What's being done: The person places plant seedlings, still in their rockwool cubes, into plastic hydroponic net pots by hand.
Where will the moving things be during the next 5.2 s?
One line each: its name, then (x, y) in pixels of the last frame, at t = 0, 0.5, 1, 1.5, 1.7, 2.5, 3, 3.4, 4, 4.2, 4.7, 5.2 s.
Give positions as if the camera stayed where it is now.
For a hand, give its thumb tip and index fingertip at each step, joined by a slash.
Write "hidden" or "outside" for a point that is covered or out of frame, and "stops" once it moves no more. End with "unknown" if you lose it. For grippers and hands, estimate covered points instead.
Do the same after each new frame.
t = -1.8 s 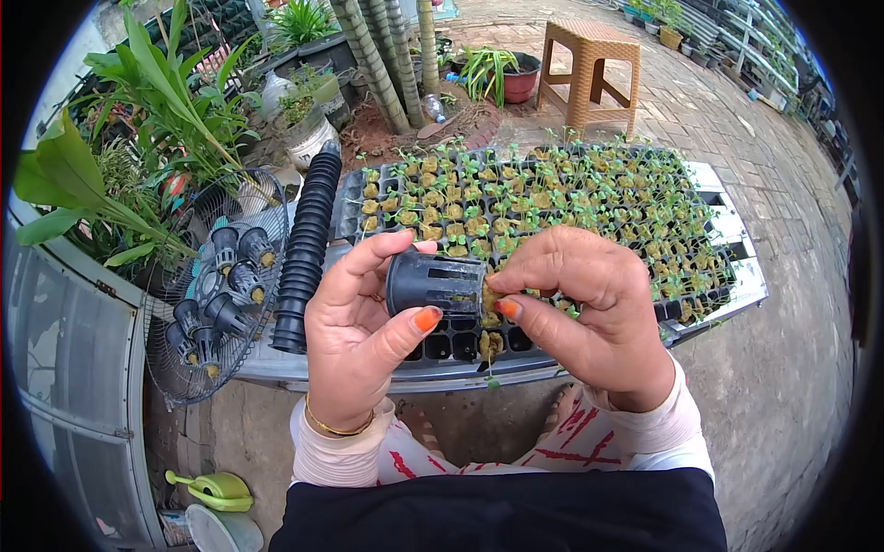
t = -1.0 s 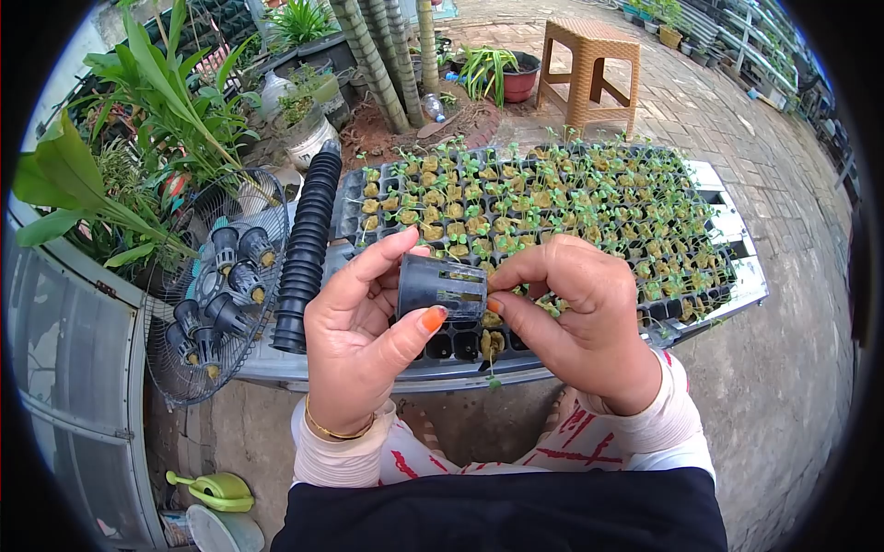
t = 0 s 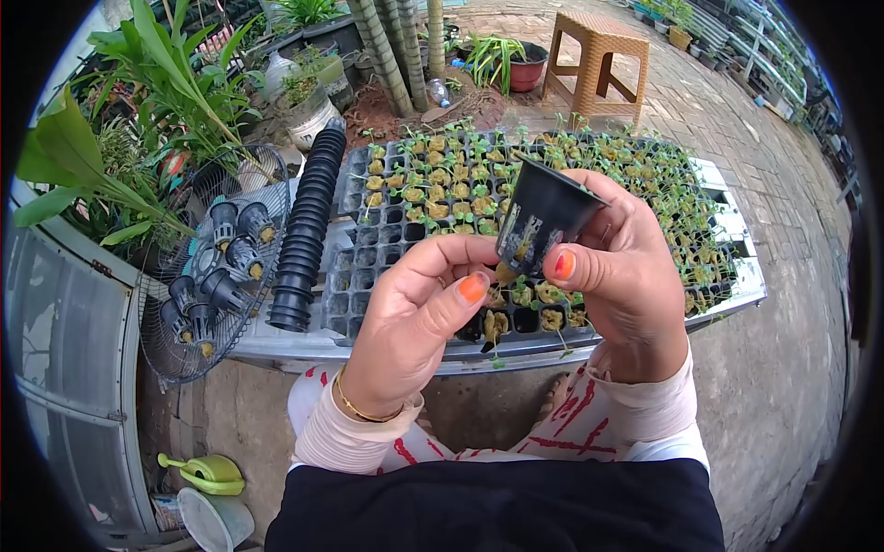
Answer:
black plastic net pot: (544, 218) (522, 230) (525, 227) (492, 269) (476, 263) (435, 235) (486, 262) (493, 273) (498, 279) (499, 282) (503, 286) (506, 290)
seedling in rockwool cube: (508, 268) (498, 265) (502, 265) (485, 261) (479, 263) (441, 242) (475, 255) (481, 263) (491, 270) (493, 276) (500, 281) (502, 286)
thin wooden stick: hidden hidden hidden hidden hidden hidden (547, 268) (502, 254) (504, 265) stops
left hand: (475, 283)/(495, 245) (477, 288)/(501, 264) (467, 280)/(493, 249) (500, 322)/(453, 226) (487, 315)/(444, 229) (450, 278)/(414, 203) (480, 292)/(457, 226) (495, 303)/(461, 231) (491, 308)/(469, 243) (494, 308)/(470, 243) (492, 312)/(471, 247) (493, 315)/(478, 254)
right hand: (538, 257)/(534, 184) (517, 275)/(511, 205) (519, 278)/(516, 202) (497, 283)/(497, 222) (495, 300)/(499, 213) (569, 249)/(563, 227) (649, 307)/(608, 261) (536, 274)/(543, 255) (538, 275)/(542, 267) (529, 279)/(540, 264) (533, 286)/(542, 263) (524, 284)/(540, 267)

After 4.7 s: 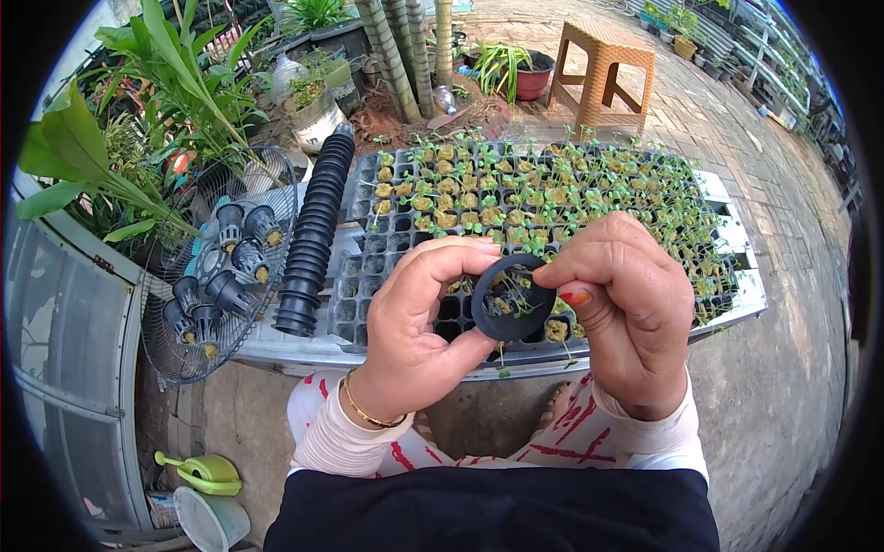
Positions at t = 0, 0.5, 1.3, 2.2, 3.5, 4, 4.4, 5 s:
black plastic net pot: (512, 297) (515, 301) (512, 297) (463, 382) (451, 362) (452, 362) (456, 361) (460, 373)
seedling in rockwool cube: (510, 293) (511, 297) (508, 295) (471, 394) (457, 370) (459, 369) (459, 370) (464, 379)
thin wooden stick: (524, 277) (519, 280) (519, 284) (475, 303) (470, 350) (478, 344) (496, 327) (485, 315)
left hand: (501, 322)/(482, 259) (501, 325)/(489, 266) (499, 323)/(484, 260) (442, 419)/(489, 309) (435, 386)/(442, 261) (437, 384)/(441, 259) (428, 389)/(474, 282) (442, 397)/(472, 266)
right hand: (546, 299)/(554, 276) (537, 297)/(551, 280) (550, 298)/(550, 282) (527, 335)/(525, 311) (490, 381)/(485, 367) (491, 379)/(494, 361) (553, 404)/(555, 355) (552, 374)/(544, 333)

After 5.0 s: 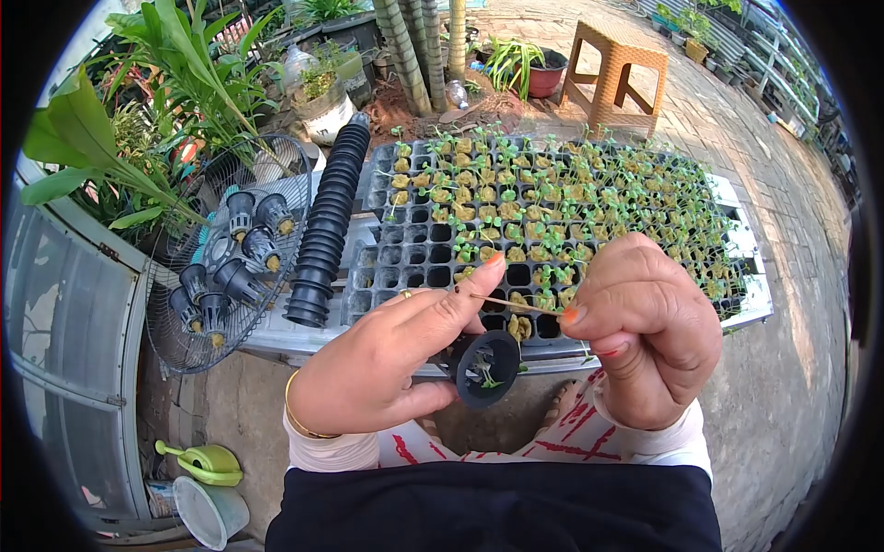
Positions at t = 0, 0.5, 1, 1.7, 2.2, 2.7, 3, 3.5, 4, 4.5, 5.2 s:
black plastic net pot: (482, 366) (462, 307) (396, 256) (252, 185) (281, 189) stops
seedling in rockwool cube: (482, 373) (460, 318) (423, 293) (272, 205) (283, 202) (292, 201) stops
thin wooden stick: (518, 305) hidden hidden hidden hidden (299, 225) (438, 229) (602, 243) (607, 247) (615, 271) (615, 266)
left hand: (460, 391)/(498, 258) (451, 358)/(449, 211) (389, 273)/(378, 184) (156, 262)/(189, 227) (149, 264)/(197, 228) (226, 252)/(275, 295) (352, 321)/(347, 342) (376, 262)/(385, 284) (361, 256)/(357, 277) (407, 271)/(394, 257) (404, 282)/(390, 270)
right hand: (586, 364)/(573, 325) (720, 293)/(675, 269) (452, 289)/(451, 243) (252, 201)/(271, 186) (281, 194)/(304, 178) (251, 101)/(280, 157) (615, 273)/(581, 237) (656, 246)/(645, 220) (670, 261)/(654, 238) (674, 284)/(661, 260) (666, 278)/(651, 254)

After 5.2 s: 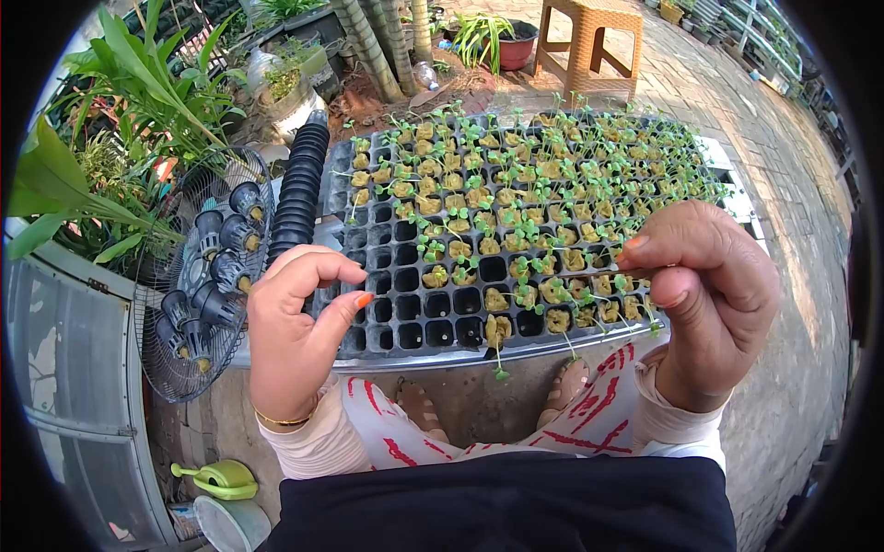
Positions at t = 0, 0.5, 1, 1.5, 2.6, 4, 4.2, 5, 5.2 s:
thin wooden stick: (594, 273) (571, 269) (538, 256) (437, 220) (431, 233) (444, 225) (444, 213) hidden hidden
seedling in rockwool cube: (435, 277) (435, 277) (435, 277) hidden hidden (418, 248) (410, 239) (418, 282) (476, 285)
left hand: (365, 295)/(348, 284) (384, 280)/(376, 275) (388, 257)/(388, 245) (409, 269)/(409, 254) (410, 272)/(409, 254) (404, 256)/(403, 242) (394, 248)/(389, 236) (392, 281)/(401, 257) (451, 288)/(458, 269)
right hand: (659, 295)/(640, 250) (627, 292)/(619, 254) (563, 256)/(567, 240) (466, 211)/(465, 201) (444, 215)/(455, 211) (443, 192)/(469, 200) (449, 173)/(473, 180) unknown

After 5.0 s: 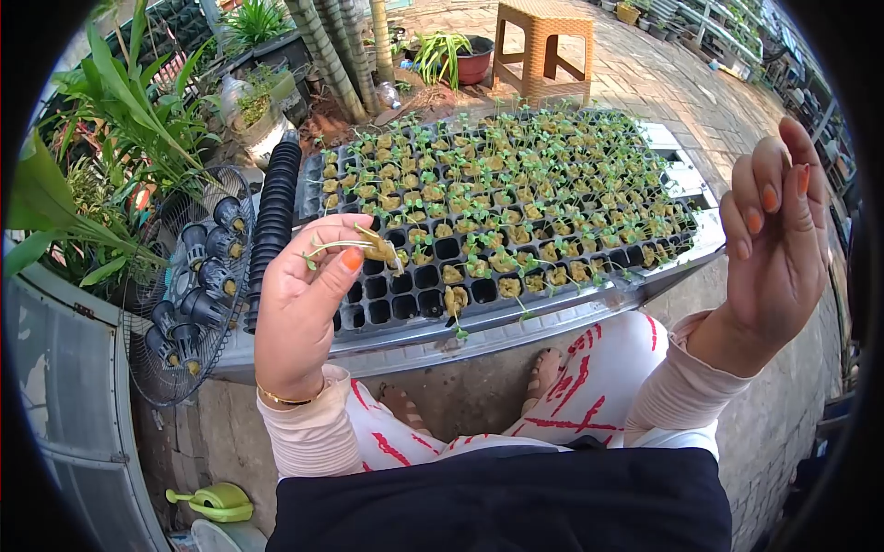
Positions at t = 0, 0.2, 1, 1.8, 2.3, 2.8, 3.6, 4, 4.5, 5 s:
seedling in rockwool cube: (376, 248) (422, 246) (450, 226) (448, 218) (462, 221) (516, 184) (489, 203) (472, 209) (451, 217) (450, 227)
black plastic net pot: hidden hidden (257, 336) (267, 352) (251, 377) (350, 245) (376, 241) (373, 243) (374, 243) (380, 246)
left hand: (355, 249)/(362, 233) (402, 251)/(408, 237) (273, 318)/(245, 302) (282, 341)/(250, 329) (265, 399)/(230, 370) (304, 274)/(304, 208) (335, 262)/(346, 208) (332, 265)/(343, 210) (335, 265)/(341, 206) (344, 272)/(332, 207)
right hand: (806, 178)/(770, 105) (542, 263)/(546, 179) (450, 247)/(453, 212) (445, 240)/(449, 199) (459, 245)/(465, 205) (510, 194)/(523, 166) (481, 217)/(494, 180) (480, 220)/(484, 191) (488, 246)/(481, 207) (478, 236)/(471, 209)

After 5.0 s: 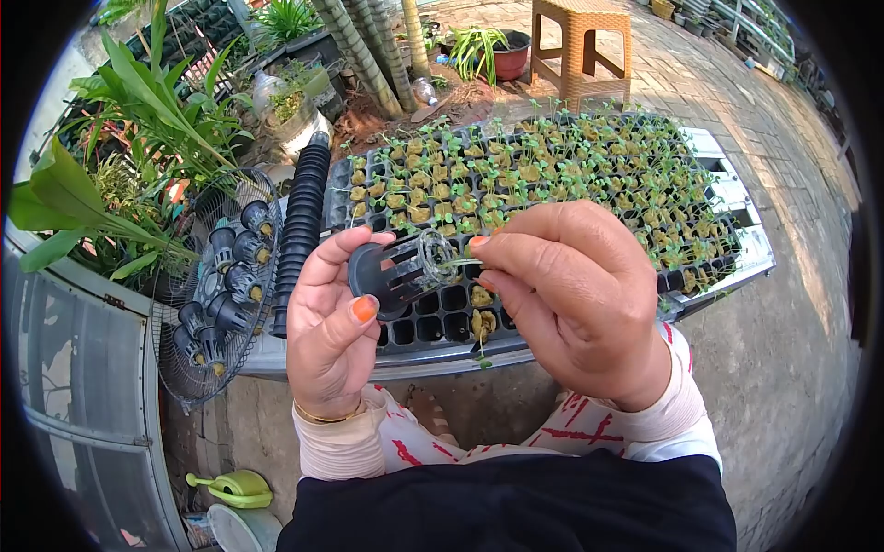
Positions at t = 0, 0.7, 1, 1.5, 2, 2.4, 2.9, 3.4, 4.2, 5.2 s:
seedling in rockwool cube: (472, 262) (464, 276) (467, 278) (466, 276) (480, 263) (490, 268) (497, 271) (495, 272) (490, 281) (483, 264)
black plastic net pot: (401, 272) (414, 279) (418, 279) (417, 281) (422, 281) (428, 282) (434, 287) (432, 287) (436, 288) (495, 259)
left hand: (361, 302)/(353, 227) (382, 315)/(374, 234) (387, 314)/(375, 229) (384, 307)/(382, 233) (376, 296)/(385, 229) (381, 291)/(402, 236) (389, 306)/(398, 238) (392, 308)/(392, 239) (401, 308)/(402, 241) (474, 353)/(407, 236)
right hand: (503, 271)/(494, 247) (504, 296)/(488, 272) (504, 297)/(488, 274) (486, 297)/(480, 266) (480, 282)/(484, 258) (496, 289)/(485, 249) (500, 288)/(490, 248) (507, 288)/(490, 260) (503, 286)/(479, 234) (518, 301)/(491, 197)

